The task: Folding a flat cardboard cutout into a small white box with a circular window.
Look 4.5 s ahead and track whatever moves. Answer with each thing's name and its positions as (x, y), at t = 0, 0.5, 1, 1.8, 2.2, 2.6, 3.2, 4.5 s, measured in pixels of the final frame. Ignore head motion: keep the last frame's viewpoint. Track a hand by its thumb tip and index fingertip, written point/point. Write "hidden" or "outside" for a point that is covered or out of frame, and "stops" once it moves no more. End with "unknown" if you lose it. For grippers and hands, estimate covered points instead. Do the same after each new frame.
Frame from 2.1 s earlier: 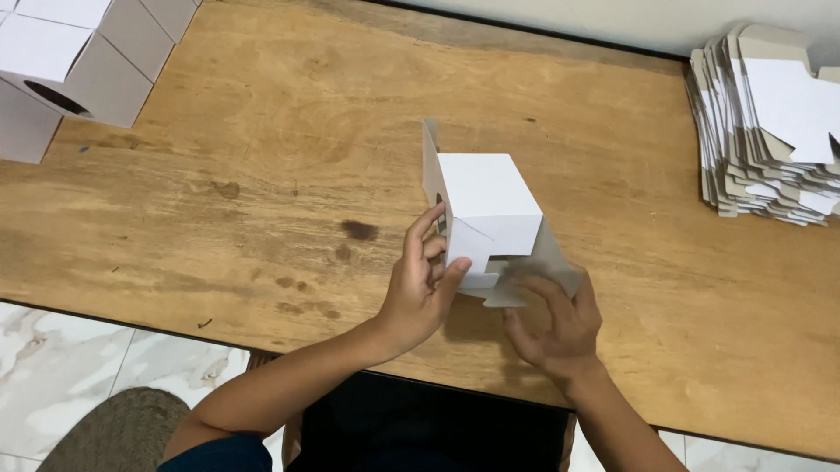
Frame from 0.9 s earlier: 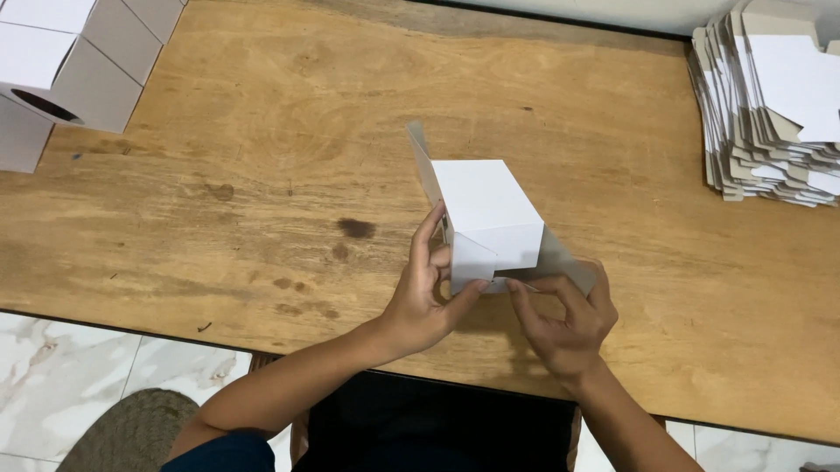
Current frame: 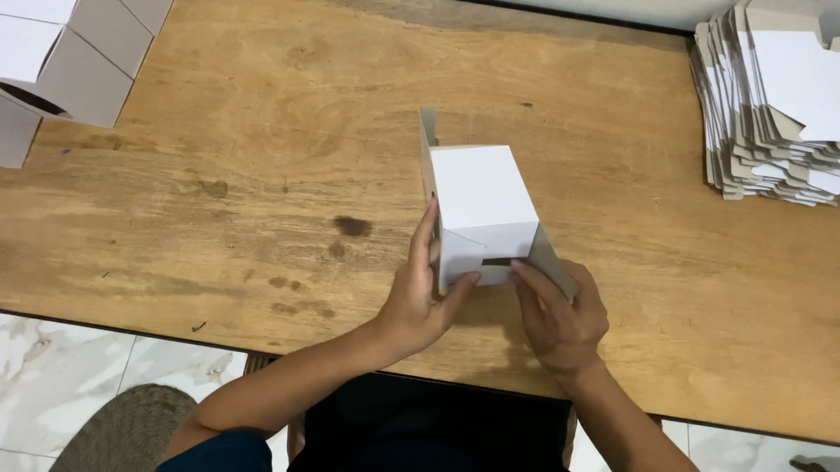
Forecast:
white cardboard box with oval window: (483, 212) (470, 212) (522, 225) (513, 250) (525, 249) (528, 279) (494, 282) (496, 283)
left hand: (479, 280)/(434, 201) (481, 286)/(425, 203) (466, 332)/(469, 250) (491, 313)/(454, 214) (440, 264)/(452, 217) (462, 297)/(457, 218) (455, 271)/(477, 215) (483, 290)/(488, 250)
right hand: (516, 268)/(516, 255) (496, 304)/(497, 270) (484, 299)/(611, 264) (526, 299)/(584, 232) (537, 313)/(578, 230) (536, 333)/(571, 263) (512, 285)/(528, 229) (510, 289)/(525, 261)

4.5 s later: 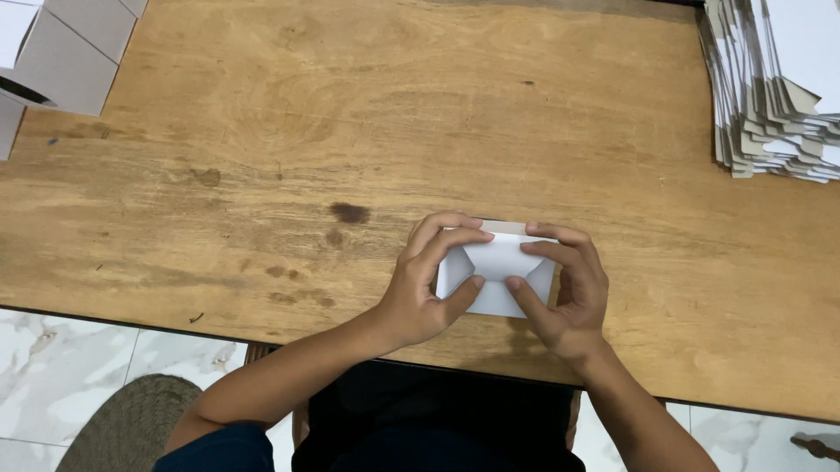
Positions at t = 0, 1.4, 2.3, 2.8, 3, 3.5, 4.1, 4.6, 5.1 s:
white cardboard box with oval window: (496, 269) (496, 270) (497, 270) (492, 249) (484, 257) (480, 228) (488, 235) (484, 208) (489, 204)
left hand: (483, 276)/(488, 235) (474, 265)/(494, 252) (467, 257)/(493, 253) (490, 295)/(488, 232) (481, 273)/(468, 221) (492, 298)/(432, 210) (495, 303)/(489, 236) (481, 278)/(438, 202) (421, 256)/(413, 189)
right hand: (511, 275)/(526, 246) (513, 272)/(522, 253) (518, 270)/(523, 253) (557, 258)/(575, 226) (554, 283)/(559, 327) (515, 320)/(487, 257) (523, 345)/(486, 314) (517, 346)/(477, 262) (552, 262)/(573, 213)

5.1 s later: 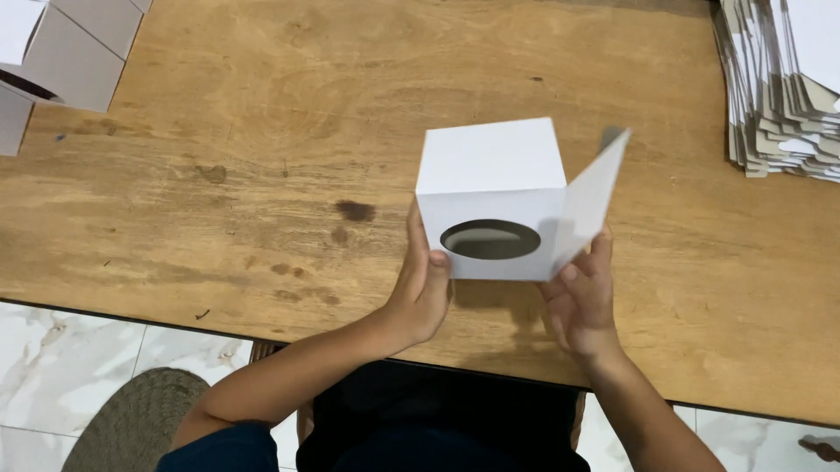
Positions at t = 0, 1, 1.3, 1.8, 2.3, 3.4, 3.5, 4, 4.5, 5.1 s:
white cardboard box with oval window: (496, 203) (520, 226) (518, 229) (506, 259) (496, 293) (508, 291) (507, 305) (508, 288) (508, 284) (504, 270)
left hand: (426, 256)/(419, 187) (502, 293)/(497, 228) (504, 293)/(500, 250) (421, 300)/(427, 273) (418, 296)/(413, 261) (486, 278)/(479, 258) (481, 274)/(477, 257) (475, 274)/(474, 262) (478, 262)/(483, 242) (466, 293)/(493, 284)
right hand: (560, 262)/(582, 212) (554, 265)/(591, 223) (549, 272)/(588, 222) (577, 280)/(583, 266) (561, 304)/(555, 253) (564, 287)/(562, 259) (562, 312)/(560, 263) (562, 288)/(560, 273) (543, 281)/(581, 295) (549, 282)/(516, 252)

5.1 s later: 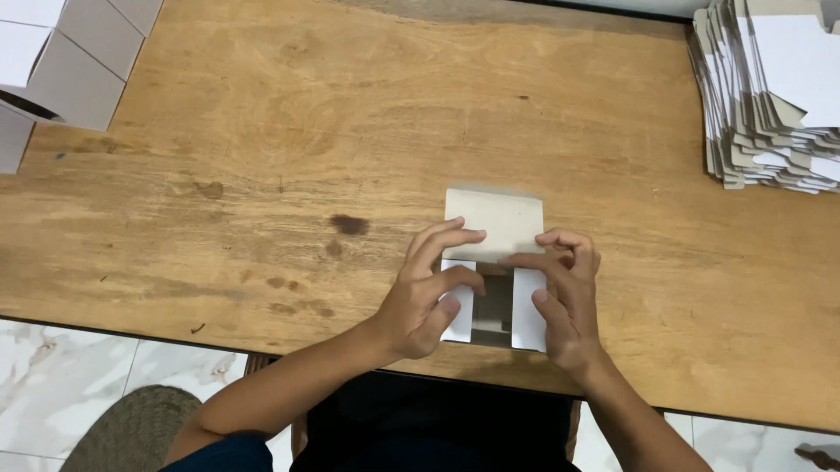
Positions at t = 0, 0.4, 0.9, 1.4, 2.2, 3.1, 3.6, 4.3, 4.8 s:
white cardboard box with oval window: (493, 279) (500, 272) (500, 264) (503, 265) (495, 258) (499, 271) (496, 288) (500, 288) (502, 279)
left hand: (457, 301)/(483, 293) (438, 281)/(433, 273) (413, 255)/(419, 242) (428, 255)/(448, 236) (456, 258)/(439, 209) (460, 261)/(467, 225) (458, 262)/(466, 243) (447, 300)/(472, 289) (444, 292)/(467, 288)
right hand: (536, 291)/(505, 262) (558, 301)/(572, 273) (583, 284)/(596, 257) (559, 292)/(583, 270) (529, 271)/(558, 250) (539, 277)/(555, 256) (564, 280)/(583, 250) (557, 307)/(555, 285) (554, 323)/(549, 297)

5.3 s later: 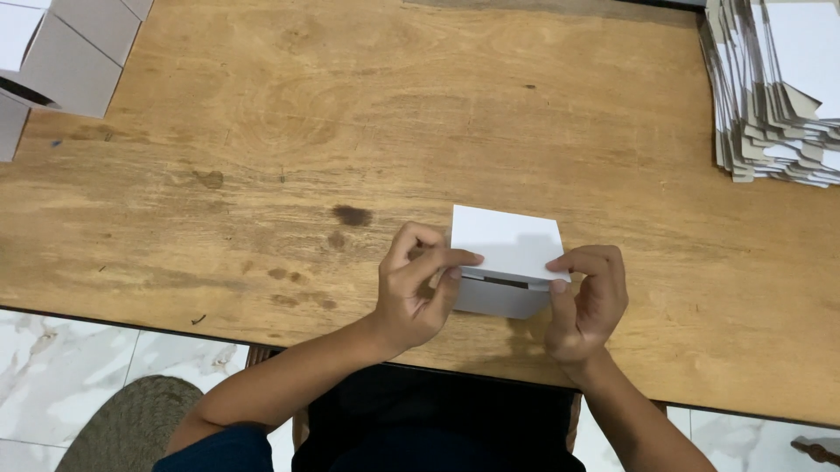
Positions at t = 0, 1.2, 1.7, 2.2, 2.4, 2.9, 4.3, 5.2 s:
white cardboard box with oval window: (507, 258) (510, 245) (510, 244) (509, 244) (509, 244) (509, 244) (516, 240) (517, 251)
left hand: (454, 268)/(475, 266) (463, 280)/(476, 268) (463, 278)/(481, 261) (468, 279)/(485, 240) (469, 279)/(490, 236) (463, 287)/(498, 228) (461, 244)/(456, 232) (457, 241)/(448, 221)
right hand: (564, 279)/(553, 268) (561, 280)/(558, 262) (560, 281)/(549, 262) (558, 285)/(551, 253) (557, 286)/(551, 253) (525, 268)/(546, 245) (516, 277)/(571, 220) (520, 273)/(578, 217)

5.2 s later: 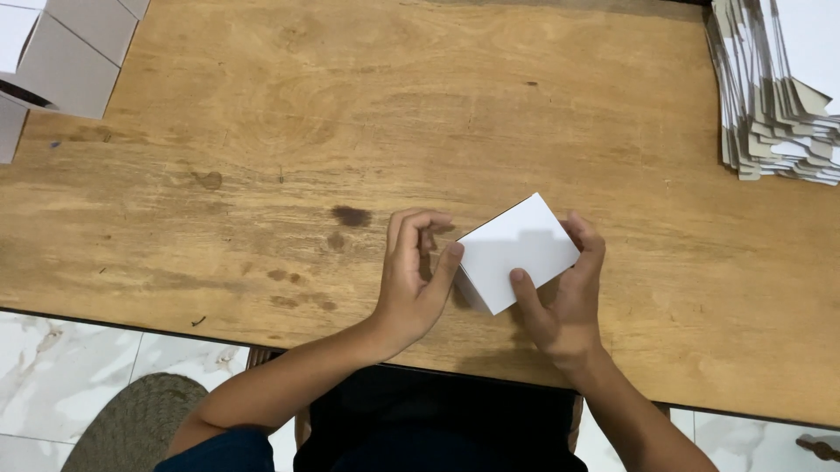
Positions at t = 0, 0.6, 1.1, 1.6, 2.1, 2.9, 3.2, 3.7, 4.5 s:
white cardboard box with oval window: (517, 253) (502, 234) (497, 232) (503, 232) (496, 250) (502, 245) (503, 244) (501, 242) (510, 199)
left hand: (456, 244)/(447, 222) (487, 277)/(466, 214) (460, 245)/(442, 206) (483, 274)/(443, 200) (484, 279)/(439, 191) (487, 279)/(448, 196) (485, 274)/(450, 195) (488, 281)/(449, 194) (480, 270)/(450, 216)
right hand: (520, 275)/(579, 217) (527, 275)/(575, 232) (512, 281)/(561, 234) (503, 287)/(570, 224) (476, 309)/(572, 211) (501, 284)/(577, 201) (504, 283)/(581, 201) (499, 285)/(571, 205) (501, 278)/(562, 236)

